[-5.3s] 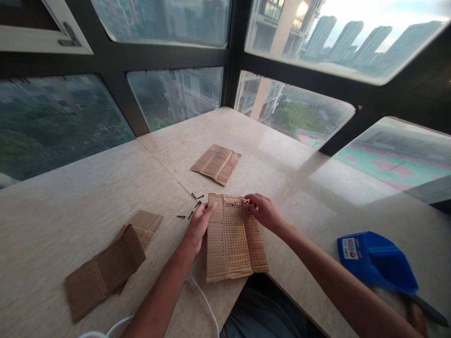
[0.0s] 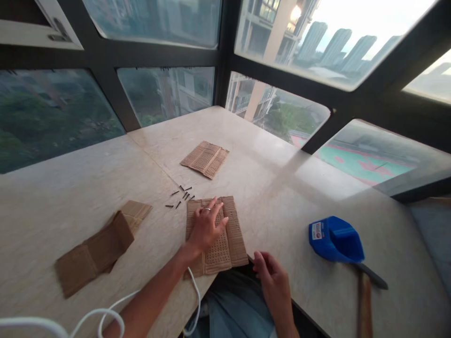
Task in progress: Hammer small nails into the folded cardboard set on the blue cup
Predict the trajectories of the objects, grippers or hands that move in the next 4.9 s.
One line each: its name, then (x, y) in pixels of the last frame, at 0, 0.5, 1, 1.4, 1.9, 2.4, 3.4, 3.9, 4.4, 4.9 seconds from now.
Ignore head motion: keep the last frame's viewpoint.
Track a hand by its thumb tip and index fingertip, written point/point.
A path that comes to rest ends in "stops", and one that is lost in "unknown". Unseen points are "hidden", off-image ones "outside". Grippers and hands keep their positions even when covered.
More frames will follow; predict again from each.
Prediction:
large perforated cardboard sheet: (216, 235) (216, 234) (215, 217) (223, 216) (241, 229) (217, 215) (211, 163) stops
folded brown cardboard strip: (94, 254) (94, 254) (94, 254) (94, 254) (94, 254) (94, 254) (94, 254) (106, 243) (96, 197) (304, 251)
left hand: (225, 216)/(224, 203) (223, 265)/(235, 238) (200, 239)/(192, 223) (212, 240)/(210, 224) (235, 247)/(233, 231) (210, 237)/(213, 219) (212, 182)/(210, 166) (138, 246)/(121, 223) (119, 232)/(125, 221) (282, 255)/(295, 257)
right hand: (258, 251)/(253, 257) (257, 266)/(254, 266) (254, 283)/(247, 272) (254, 281)/(246, 273) (268, 292)/(257, 284) (271, 294)/(258, 286) unknown

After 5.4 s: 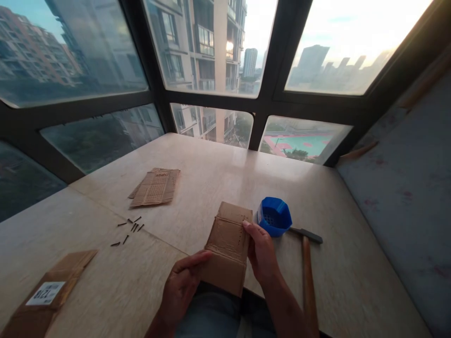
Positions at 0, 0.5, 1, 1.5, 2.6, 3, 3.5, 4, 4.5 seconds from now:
folded brown cardboard strip: (227, 248) (236, 239) (273, 217) (277, 209) (272, 211) (280, 209) (283, 215) (276, 208) (275, 208)
left hand: (198, 268)/(204, 254) (212, 240)/(208, 232) (257, 206)/(249, 199) (263, 205)/(253, 193) (262, 208)/(256, 199) (261, 202)/(257, 198) (257, 216)/(253, 204) (251, 203)/(258, 205) (245, 205)/(258, 206)
right hand: (243, 221)/(241, 228) (255, 233)/(251, 229) (292, 223)/(293, 222) (296, 209)/(298, 200) (277, 222)/(277, 215) (295, 214)/(301, 200) (311, 216)/(307, 201) (309, 216)/(298, 218) (311, 222)/(286, 212)

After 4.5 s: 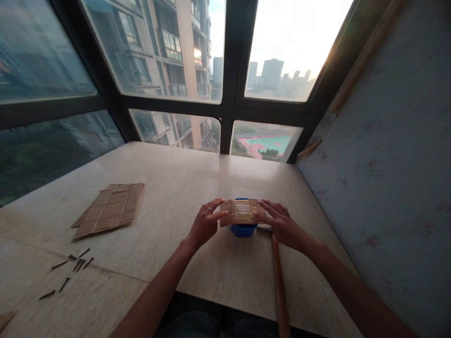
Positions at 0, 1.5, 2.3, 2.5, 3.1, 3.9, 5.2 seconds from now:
left hand: (214, 214)/(227, 213) (227, 209)/(220, 201) (234, 209)/(222, 201) (232, 211)/(221, 202) (234, 216)/(234, 206) (235, 215)/(234, 203) (243, 222)/(238, 206)
right hand: (276, 219)/(254, 214) (252, 202)/(255, 200) (259, 201)/(258, 202) (262, 201)/(262, 197) (249, 215)/(245, 212) (248, 216)/(245, 213) (252, 208)/(248, 201)

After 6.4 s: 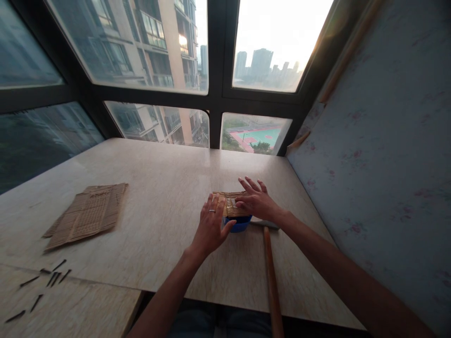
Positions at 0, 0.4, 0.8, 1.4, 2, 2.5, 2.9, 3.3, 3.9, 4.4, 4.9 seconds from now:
wooden-handled hammer: (270, 261) (270, 261) (270, 261) (270, 261) (270, 261) (270, 261) (269, 250) (280, 239) (262, 203) (264, 204) (270, 208)
small dark nail: (15, 315) (15, 315) (15, 315) (14, 323) (24, 295) (218, 200) (228, 201) (223, 199) hidden hidden hidden
left hand: (233, 221)/(225, 199) (229, 222)/(221, 200) (152, 282)/(142, 264) outside/(6, 322) (25, 299)/(25, 301) (217, 200)/(218, 200) (225, 209)/(229, 210) (220, 208)/(221, 209) (223, 215)/(225, 216) stops
right hand: (237, 204)/(235, 203) (251, 200)/(248, 192) (262, 242)/(269, 228) (239, 238)/(248, 223) (267, 307)/(258, 291) (272, 267)/(282, 255) (271, 270)/(273, 255) (278, 257)/(278, 255) (250, 204)/(259, 207) (253, 204)/(258, 208) (259, 204)/(262, 210)

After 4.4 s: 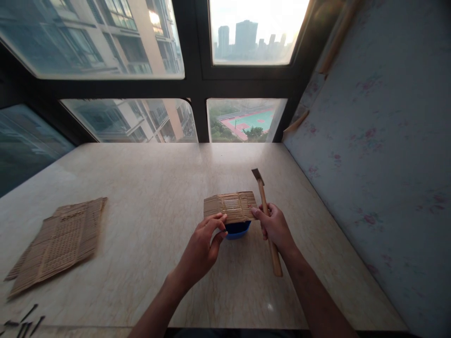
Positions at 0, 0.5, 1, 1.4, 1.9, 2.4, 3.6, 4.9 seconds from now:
wooden-handled hammer: (267, 215) (277, 221) (287, 210) (271, 212) (270, 215) (266, 211) (261, 209) (267, 212)
left hand: (223, 232)/(225, 232) (223, 230)/(223, 231) (228, 193)/(228, 191) (234, 193)/(235, 194) (234, 192)/(237, 192) (233, 190)/(236, 191) (236, 194)/(239, 197) (237, 195)/(240, 197)
right hand: (253, 207)/(259, 209) (260, 207)/(264, 212) (280, 207)/(276, 208) (271, 209)/(269, 210) (268, 214)/(268, 216) (266, 212)/(265, 214) (257, 207)/(262, 209) (260, 210)/(264, 211)

